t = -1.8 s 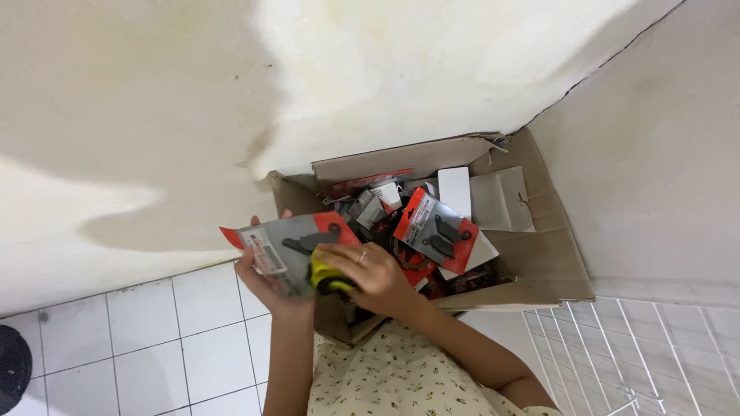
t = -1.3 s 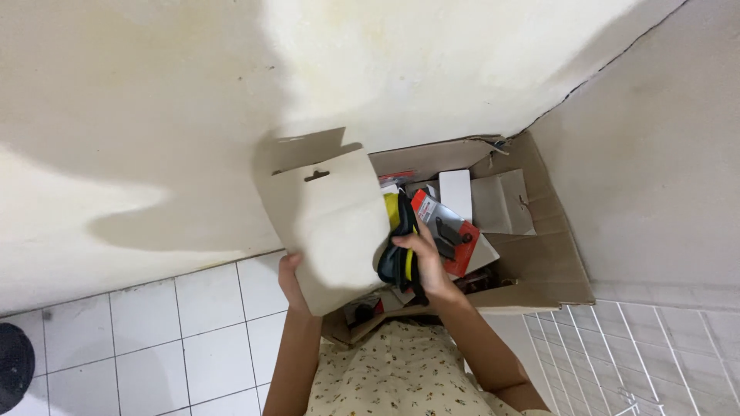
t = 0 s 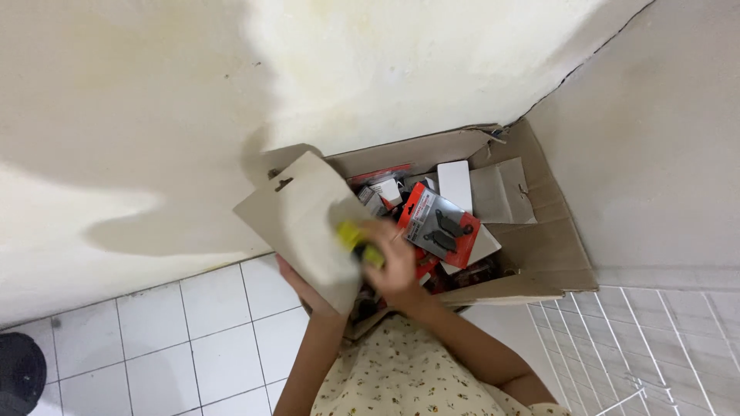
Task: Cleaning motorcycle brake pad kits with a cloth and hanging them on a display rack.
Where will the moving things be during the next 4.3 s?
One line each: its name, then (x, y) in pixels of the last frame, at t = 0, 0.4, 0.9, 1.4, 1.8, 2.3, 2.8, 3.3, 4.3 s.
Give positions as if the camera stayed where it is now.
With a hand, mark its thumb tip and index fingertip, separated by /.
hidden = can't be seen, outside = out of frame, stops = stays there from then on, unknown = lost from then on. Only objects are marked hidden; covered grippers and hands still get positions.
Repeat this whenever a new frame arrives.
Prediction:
red and grey brake pad pack with beige card back: (312, 229) (323, 234) (315, 258) (332, 247) (348, 229) (277, 259) (294, 252) (289, 254) (334, 268)
yellow and black cloth: (358, 245) (348, 220) (320, 252) (301, 292) (317, 287) (366, 257) (357, 227) (366, 267) (333, 229)
left hand: (275, 254)/(308, 220) (300, 264)/(320, 230) (308, 269)/(328, 228) (314, 261)/(335, 218) (324, 304)/(334, 256) (300, 286)/(325, 225) (258, 295)/(288, 216) (241, 271)/(269, 201) (307, 284)/(332, 253)
right hand: (350, 259)/(352, 234) (339, 245)/(343, 217) (320, 271)/(316, 236) (306, 289)/(309, 250) (315, 278)/(317, 245) (366, 258)/(368, 234) (358, 240)/(360, 216) (355, 275)/(359, 253) (325, 247)/(329, 226)

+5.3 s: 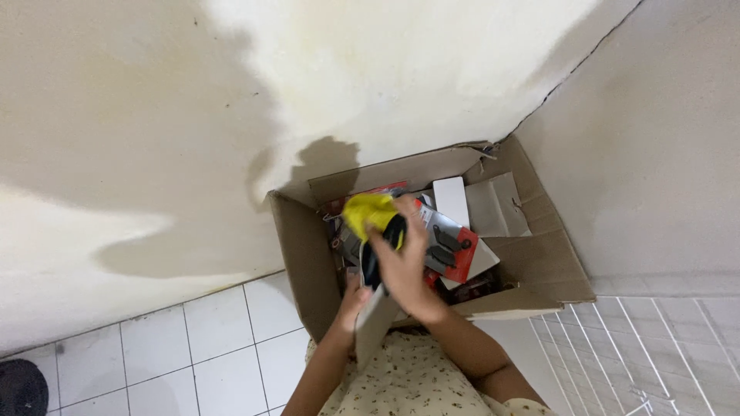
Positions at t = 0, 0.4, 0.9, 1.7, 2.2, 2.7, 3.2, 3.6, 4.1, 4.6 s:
red and grey brake pad pack with beige card back: (373, 314) (347, 281) (338, 274) (383, 243) (309, 244) (357, 289) (337, 272) (321, 274) (338, 282) (302, 252)
yellow and black cloth: (373, 225) (364, 222) (345, 262) (326, 261) (359, 291) (328, 237) (336, 218) (328, 225) (348, 232) (338, 315)
left hand: (356, 296)/(369, 264) (322, 293)/(355, 268) (310, 290)/(334, 261) (280, 285)/(313, 245) (245, 257)/(279, 214) (320, 280)/(328, 263) (292, 289)/(322, 259) (282, 304)/(306, 255) (317, 307)/(334, 265) (255, 270)/(276, 216)
right hand: (367, 241)/(378, 218) (354, 240)/(361, 215) (352, 263)/(357, 234) (329, 270)/(334, 238) (352, 298)/(346, 288) (325, 259)/(323, 223) (325, 256)/(315, 229) (333, 242)/(322, 216) (354, 252)/(345, 224) (353, 320)/(334, 302)

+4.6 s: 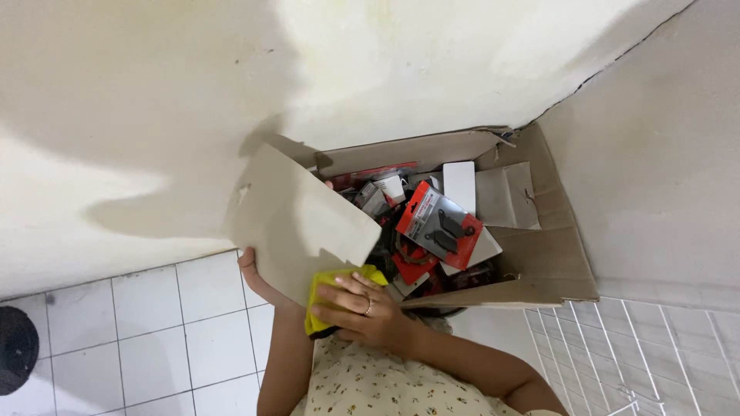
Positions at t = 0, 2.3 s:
red and grey brake pad pack with beige card back: (301, 229) (503, 271)
right hand: (350, 301)/(331, 282) (478, 314)/(474, 305)

